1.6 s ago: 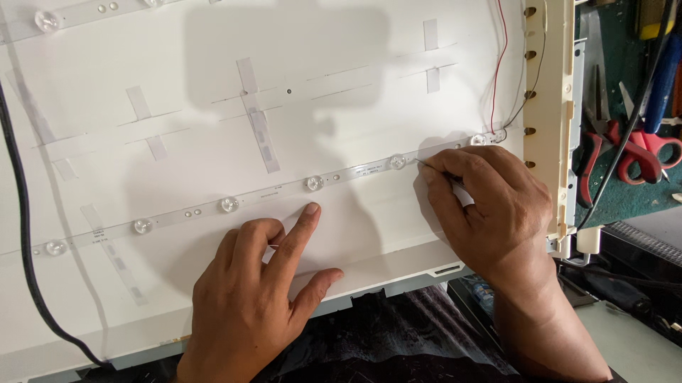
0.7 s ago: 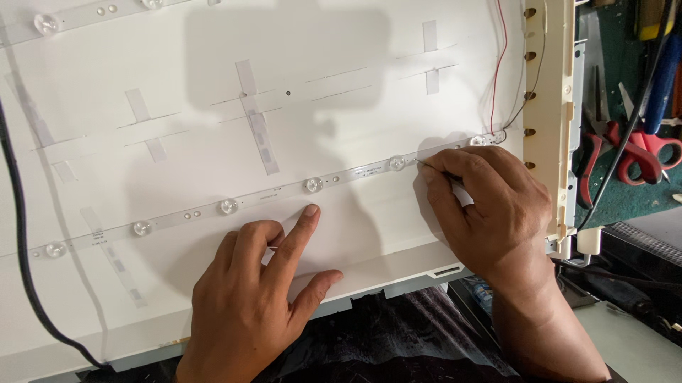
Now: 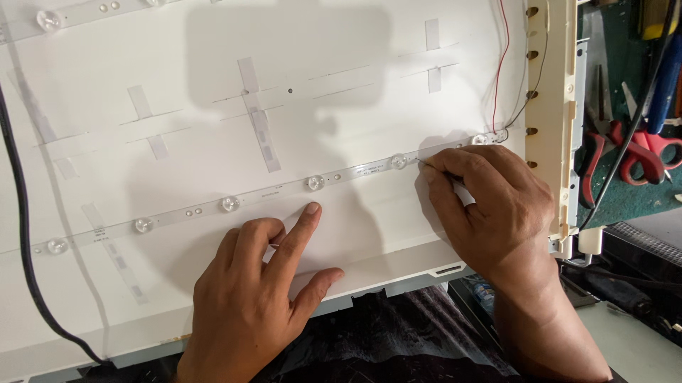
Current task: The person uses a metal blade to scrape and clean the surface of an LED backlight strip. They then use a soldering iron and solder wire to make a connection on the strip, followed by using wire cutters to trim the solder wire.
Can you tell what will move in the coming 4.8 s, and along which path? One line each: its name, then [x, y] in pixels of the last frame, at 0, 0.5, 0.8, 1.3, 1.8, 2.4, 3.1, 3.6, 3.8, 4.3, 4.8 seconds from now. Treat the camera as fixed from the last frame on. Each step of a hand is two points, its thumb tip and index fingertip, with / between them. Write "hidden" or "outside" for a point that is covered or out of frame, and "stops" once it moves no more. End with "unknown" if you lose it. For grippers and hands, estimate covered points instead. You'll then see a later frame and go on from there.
metal snap-off blade: [445, 176] [445, 175] [446, 175] [446, 175] [446, 176] [482, 192] [468, 207] [407, 188] [445, 159] [415, 185] [414, 172]
right hand: [433, 167]/[436, 165] [434, 164]/[438, 164] [435, 164]/[436, 165] [436, 163]/[438, 164] [434, 166]/[436, 166] [477, 186]/[483, 181] [454, 205]/[449, 177] [401, 184]/[403, 177] [446, 168]/[462, 156] [412, 181]/[414, 180] [413, 178]/[428, 176]

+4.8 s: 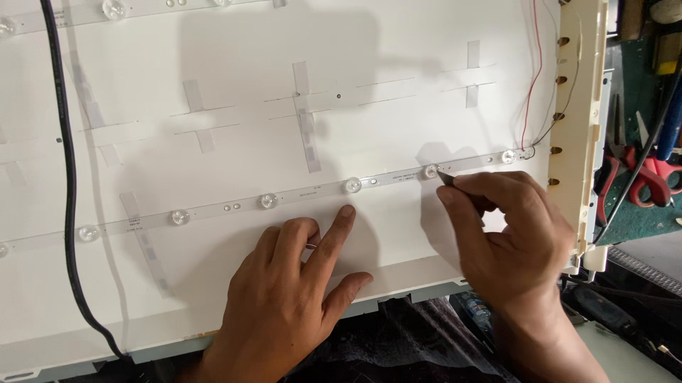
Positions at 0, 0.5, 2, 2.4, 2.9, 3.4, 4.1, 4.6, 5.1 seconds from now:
metal snap-off blade: [450, 181] [446, 201] stops
right hand: [448, 187]/[464, 185] [438, 193]/[440, 189] [432, 185]/[431, 186] stops

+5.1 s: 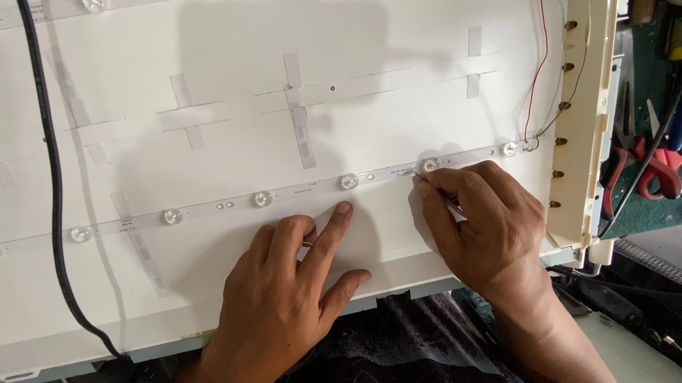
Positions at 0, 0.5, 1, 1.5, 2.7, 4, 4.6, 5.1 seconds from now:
metal snap-off blade: [445, 198] [445, 197] [445, 196] [446, 197] [446, 197] [443, 194] [476, 211] [507, 222]
left hand: [365, 269]/[344, 209] [365, 268]/[344, 209] [365, 269]/[346, 208] [363, 267]/[345, 209] [366, 269]/[345, 209] [365, 269]/[344, 209] [393, 297]/[356, 209] [446, 310]/[399, 216]
right hand: [430, 180]/[430, 183] [429, 182]/[430, 183] [428, 178]/[430, 179] [428, 180]/[430, 183] [430, 179]/[432, 182] [426, 181]/[428, 182] [479, 218]/[488, 214] [524, 236]/[525, 226]

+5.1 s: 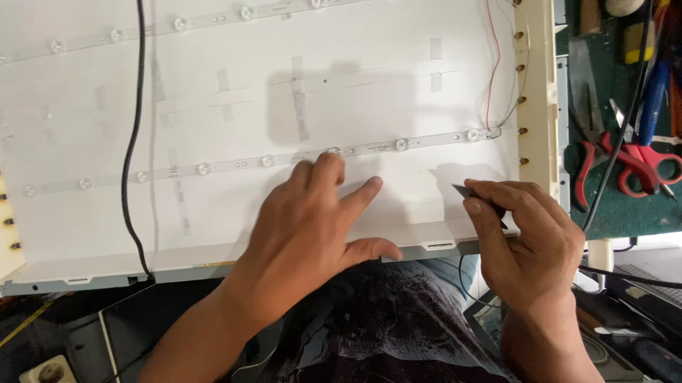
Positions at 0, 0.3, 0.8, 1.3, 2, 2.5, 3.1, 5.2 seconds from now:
metal snap-off blade: [470, 195] [471, 183] [385, 196] [401, 193] stops
thin white wire: hidden hidden hidden hidden [322, 343] [328, 347] [294, 280] hidden
left hand: [401, 253]/[371, 176] [302, 220]/[278, 145] [287, 223]/[303, 204] [387, 369]/[373, 363] [266, 313]/[276, 296] [289, 314]/[300, 299] [228, 266]/[237, 254] unknown
right hand: [474, 196]/[473, 187] [476, 182]/[476, 165] [401, 211]/[388, 188] outside outside outside/[517, 369] outside [548, 351]/[537, 321]

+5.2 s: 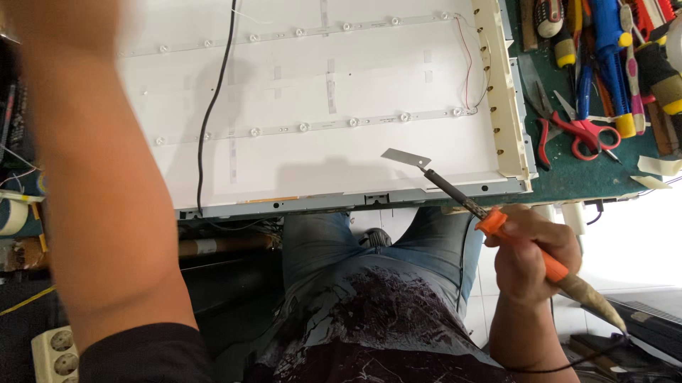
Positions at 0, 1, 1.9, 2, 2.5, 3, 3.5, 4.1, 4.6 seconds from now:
orange-handled soldering iron: [501, 227] [418, 224] [404, 269] [403, 261] [452, 229] [422, 258] [418, 288] [419, 294] [436, 292]
blue and yellow solder spool: hidden [40, 184] [9, 195] [16, 197] [69, 215] [322, 172] [314, 171] stops
right hand: [526, 245]/[517, 231] [453, 215]/[446, 216] [421, 267]/[419, 262] [415, 262]/[412, 257] [474, 239]/[472, 230] [451, 262]/[446, 255] [430, 310]/[438, 298] [437, 316]/[434, 316] [449, 313]/[456, 302]

